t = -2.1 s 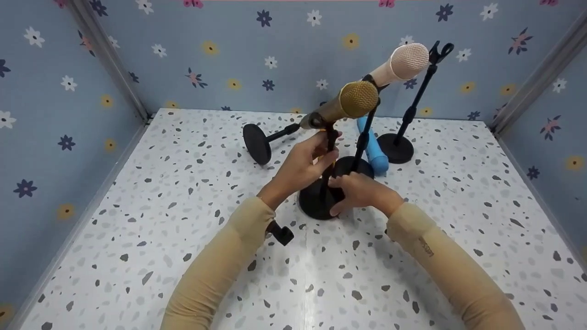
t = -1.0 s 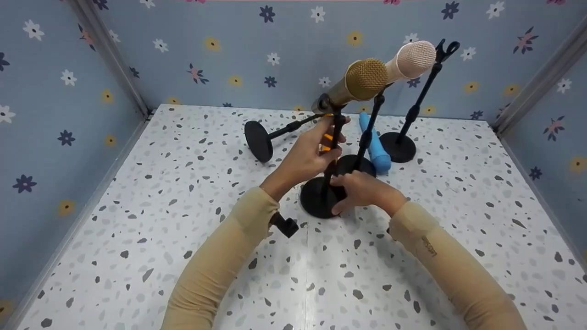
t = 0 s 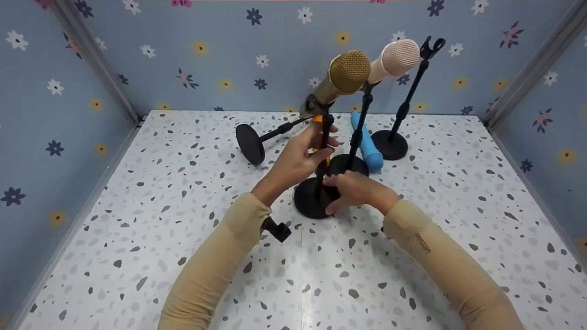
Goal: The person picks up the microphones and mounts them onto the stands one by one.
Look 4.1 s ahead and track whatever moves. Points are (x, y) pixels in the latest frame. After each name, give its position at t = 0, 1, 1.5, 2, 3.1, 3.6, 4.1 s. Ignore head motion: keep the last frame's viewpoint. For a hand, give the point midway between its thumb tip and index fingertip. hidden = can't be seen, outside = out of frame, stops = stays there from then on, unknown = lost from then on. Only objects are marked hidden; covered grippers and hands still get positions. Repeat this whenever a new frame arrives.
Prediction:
right hand: (318, 194) (314, 165) stops

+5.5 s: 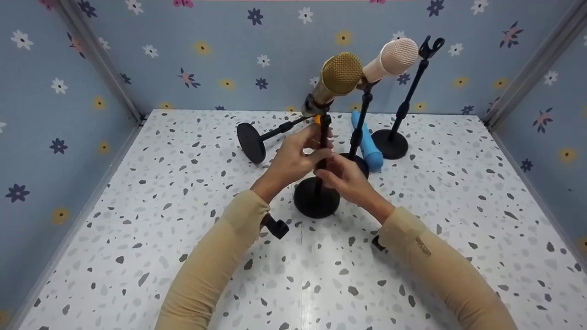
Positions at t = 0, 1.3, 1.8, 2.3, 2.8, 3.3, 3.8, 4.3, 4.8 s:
gold microphone: (328, 87) (328, 84) (328, 85) (327, 85) (318, 79) (295, 63) (286, 51) (283, 45) (283, 45)
black microphone stand: (321, 165) (320, 165) (321, 166) (320, 166) (313, 160) (297, 144) (290, 131) (288, 125) (288, 125)
left hand: (327, 140) (307, 175) (305, 200) (305, 202) (298, 197) (287, 180) (282, 162) (281, 158) (281, 156)
right hand: (311, 163) (322, 184) (325, 199) (324, 200) (319, 195) (309, 177) (303, 162) (300, 157) (297, 156)

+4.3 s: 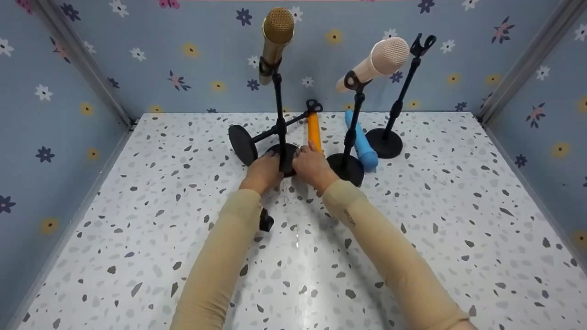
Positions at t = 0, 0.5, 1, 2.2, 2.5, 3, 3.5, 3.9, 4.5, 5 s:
orange microphone: (314, 137) (314, 137) (314, 137) (313, 139) (312, 147) (310, 152) (308, 157) (301, 157) (318, 165) (332, 177)
right hand: (294, 158) (291, 158) (300, 141) (312, 143) (305, 150) (301, 155) (298, 157) (294, 152) (298, 152) (310, 169)

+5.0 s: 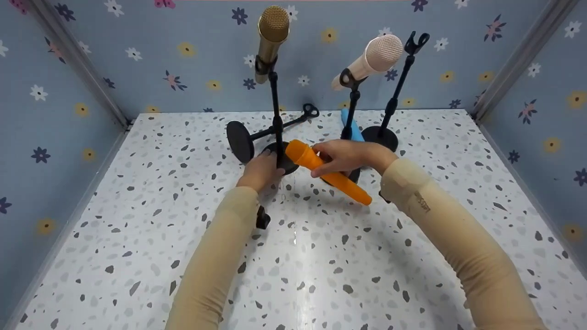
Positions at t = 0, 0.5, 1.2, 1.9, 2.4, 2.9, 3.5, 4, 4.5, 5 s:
orange microphone: (328, 172) (341, 175) (349, 177) (352, 180) (350, 182) (350, 185) (346, 184) (350, 188) (346, 181) (343, 174)
black microphone stand: (270, 130) (270, 130) (272, 131) (266, 138) (253, 145) (231, 150) (200, 128) (197, 144) (206, 156) (224, 163)
left hand: (275, 159) (265, 154) (257, 140) (245, 143) (230, 149) (208, 159) (191, 146) (199, 158) (212, 168) (232, 176)
right hand: (307, 166) (319, 170) (325, 171) (328, 174) (327, 176) (326, 179) (323, 180) (330, 186) (327, 179) (325, 170)

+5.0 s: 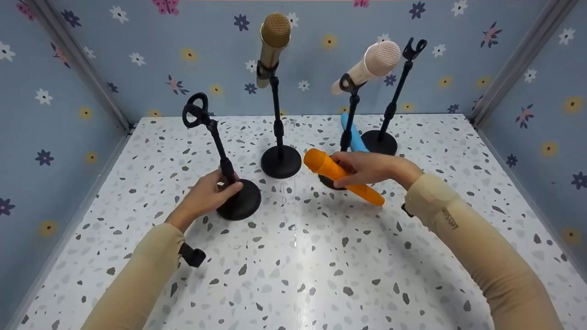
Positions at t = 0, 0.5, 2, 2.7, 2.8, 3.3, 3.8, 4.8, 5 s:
orange microphone: (343, 177) (339, 162) (356, 159) (349, 147) (346, 137) (337, 105) (336, 69) (305, 56) (303, 54)
black microphone stand: (226, 166) (247, 171) (293, 159) stops
left hand: (233, 179) (256, 182) (294, 161) (287, 136) (285, 132) (292, 136) (292, 119) stops
right hand: (325, 173) (326, 157) (342, 160) (336, 150) (332, 140) (321, 102) (316, 66) (289, 56) (282, 65)

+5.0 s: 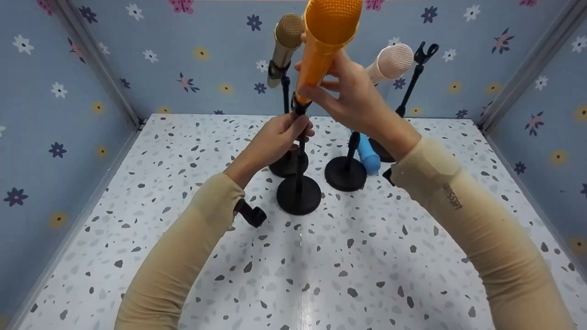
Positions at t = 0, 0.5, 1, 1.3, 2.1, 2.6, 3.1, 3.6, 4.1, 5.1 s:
orange microphone: (318, 55) (314, 50) (299, 50) (312, 50) (317, 64) (317, 66) (315, 67) (313, 72) (310, 78) (306, 87)
left hand: (304, 120) (303, 118) (305, 122) (307, 122) (308, 122) (305, 133) (302, 136) (300, 137) (300, 135) (298, 132)
right hand: (296, 65) (291, 78) (288, 81) (290, 85) (309, 66) (308, 65) (307, 68) (303, 75) (302, 81) (297, 88)

